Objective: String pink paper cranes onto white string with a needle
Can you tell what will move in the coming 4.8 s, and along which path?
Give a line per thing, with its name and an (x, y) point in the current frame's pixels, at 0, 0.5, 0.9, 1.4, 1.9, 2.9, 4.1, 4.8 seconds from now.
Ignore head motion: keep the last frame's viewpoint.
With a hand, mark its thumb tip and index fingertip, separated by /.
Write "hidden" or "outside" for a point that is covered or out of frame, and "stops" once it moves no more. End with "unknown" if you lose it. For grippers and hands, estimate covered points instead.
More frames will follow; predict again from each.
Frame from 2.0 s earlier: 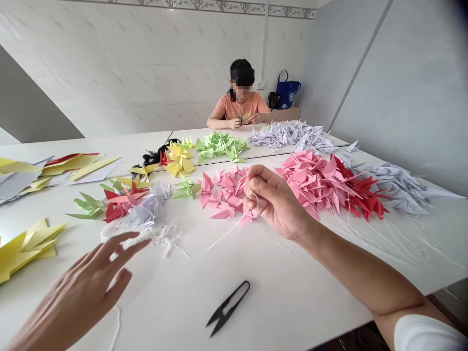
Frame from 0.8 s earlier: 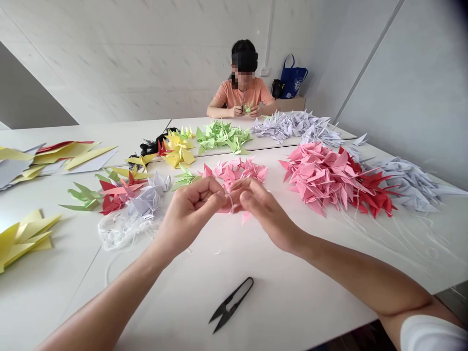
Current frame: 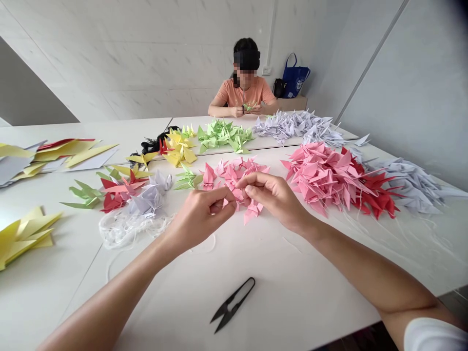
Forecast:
white string: (214, 239) (209, 243) (206, 243) (211, 241) (207, 243) (237, 203) stops
left hand: (229, 204)/(230, 213) (221, 206)/(227, 212) (222, 203)/(227, 208) (230, 206)/(231, 212) (227, 206)/(227, 208) (239, 207)/(232, 213) (230, 198)/(230, 206) (233, 198)/(234, 204)
right hand: (243, 187)/(239, 191) (237, 202)/(237, 203) (232, 210)/(238, 202) (233, 209)/(240, 198) (236, 204)/(240, 207) (245, 200)/(249, 200) (240, 200)/(244, 205) (236, 202)/(242, 203)

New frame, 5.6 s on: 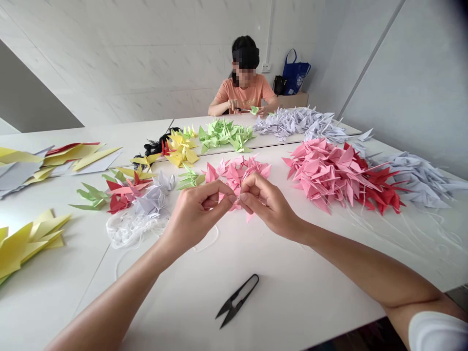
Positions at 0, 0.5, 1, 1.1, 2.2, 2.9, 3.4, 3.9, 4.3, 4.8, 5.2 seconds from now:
white string: (238, 199) (239, 196) (240, 195) (240, 195) (235, 196) (272, 172) (327, 180) (308, 195) (286, 213) (282, 228) (286, 230)
sewing needle: hidden hidden hidden hidden hidden (325, 117) (289, 157) (261, 188) (242, 208) (241, 235) (232, 274)
left hand: (228, 197)/(230, 205) (230, 197)/(231, 206) (229, 197)/(230, 205) (229, 199)/(231, 206) (229, 196)/(231, 205) (234, 208)/(237, 219) (232, 204)/(230, 200) (230, 194)/(229, 199) (228, 206)/(229, 208) (222, 203)/(222, 213) (218, 206)/(223, 190)
right hand: (240, 196)/(246, 201) (246, 190)/(250, 196) (247, 188)/(249, 193) (248, 188)/(252, 194) (242, 196)/(244, 203) (327, 114)/(321, 127) unknown

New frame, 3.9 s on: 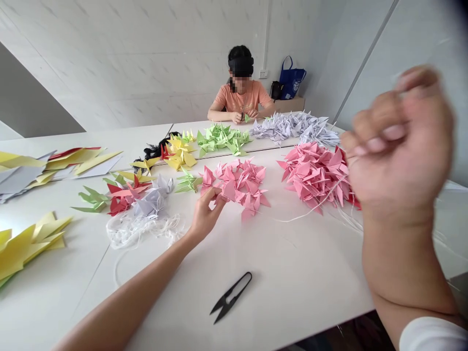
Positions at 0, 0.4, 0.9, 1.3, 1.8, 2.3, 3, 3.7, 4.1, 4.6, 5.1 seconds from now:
white string: (298, 197) (276, 213) (274, 228) (278, 230) (281, 228) (255, 230) hidden hidden hidden hidden hidden
sewing needle: (251, 190) (235, 209) (235, 236) (226, 272) (228, 260) (252, 206) (260, 234) (271, 273) (259, 269) (256, 260) hidden
pink paper crane: hidden hidden hidden hidden hidden hidden (244, 216) (236, 228) (236, 226) (232, 223) (233, 227)
left hand: (225, 196)/(225, 201) (223, 207)/(224, 210) (218, 205)/(217, 215) (214, 208)/(219, 192) (205, 191)/(209, 193) (212, 200)/(217, 199) (233, 214)/(238, 222) (219, 219)/(235, 217) (224, 214)/(230, 214) (223, 207)/(225, 210) (228, 216)/(229, 206)

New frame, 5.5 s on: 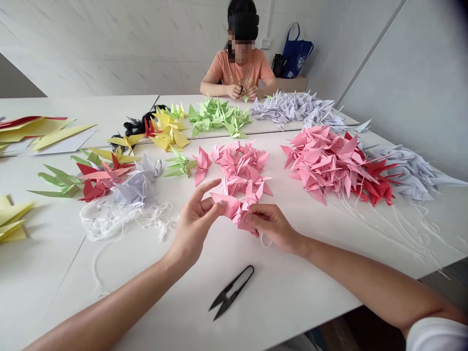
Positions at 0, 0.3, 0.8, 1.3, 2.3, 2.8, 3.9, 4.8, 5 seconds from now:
pink paper crane: (235, 209) (235, 207) (225, 203) (220, 209) (223, 209) (224, 209) (233, 213) (236, 212) (239, 209)
left hand: (226, 199)/(221, 180) (229, 200)/(227, 186) (228, 202)/(234, 208) (232, 211)/(232, 213) (233, 211)/(233, 212) (232, 213)/(230, 218) (240, 213)/(243, 226) (224, 204)/(225, 196) (229, 210)/(228, 204)
right hand: (245, 218)/(247, 228) (245, 214)/(248, 225) (250, 211)/(251, 216) (245, 215)/(246, 220) (246, 212)/(246, 217) (246, 214)/(246, 218) (242, 215)/(242, 217) (243, 216)/(244, 219) (244, 213)/(247, 216)

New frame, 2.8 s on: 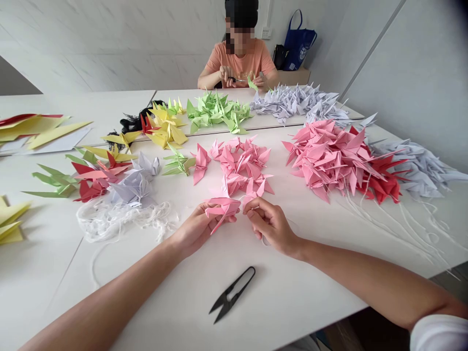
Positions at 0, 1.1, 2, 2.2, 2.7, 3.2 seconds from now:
pink paper crane: (223, 209) (233, 213) (237, 213) (239, 209) (242, 209) (245, 224)
left hand: (232, 213)/(229, 218) (240, 214)/(243, 228) (224, 204)/(224, 195) (228, 211)/(227, 204) (224, 209)/(226, 210) (238, 225)/(239, 228)
right hand: (246, 214)/(247, 218) (243, 216)/(243, 217) (243, 217)/(245, 219) (245, 213)/(247, 217) (248, 214)/(251, 217) (247, 225)/(250, 227)

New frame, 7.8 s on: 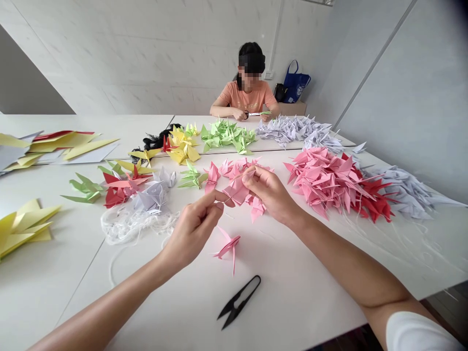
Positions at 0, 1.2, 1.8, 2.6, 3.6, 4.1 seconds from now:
white string: (222, 229) (223, 232) (226, 235) (225, 235) (252, 189) hidden
sewing needle: (233, 196) (236, 202) hidden hidden (264, 170) hidden
pink paper crane: hidden (229, 207) (228, 206) (228, 205) (240, 208) (245, 227)
left hand: (218, 205)/(227, 210) (220, 212)/(222, 215) (223, 220)/(228, 194) (224, 215)/(229, 185) (232, 216)/(221, 231) (241, 231)/(242, 239)
right hand: (242, 176)/(247, 184) (249, 212)/(247, 203) (236, 205)/(242, 199) (233, 203)/(232, 206) (273, 159)/(272, 165) unknown

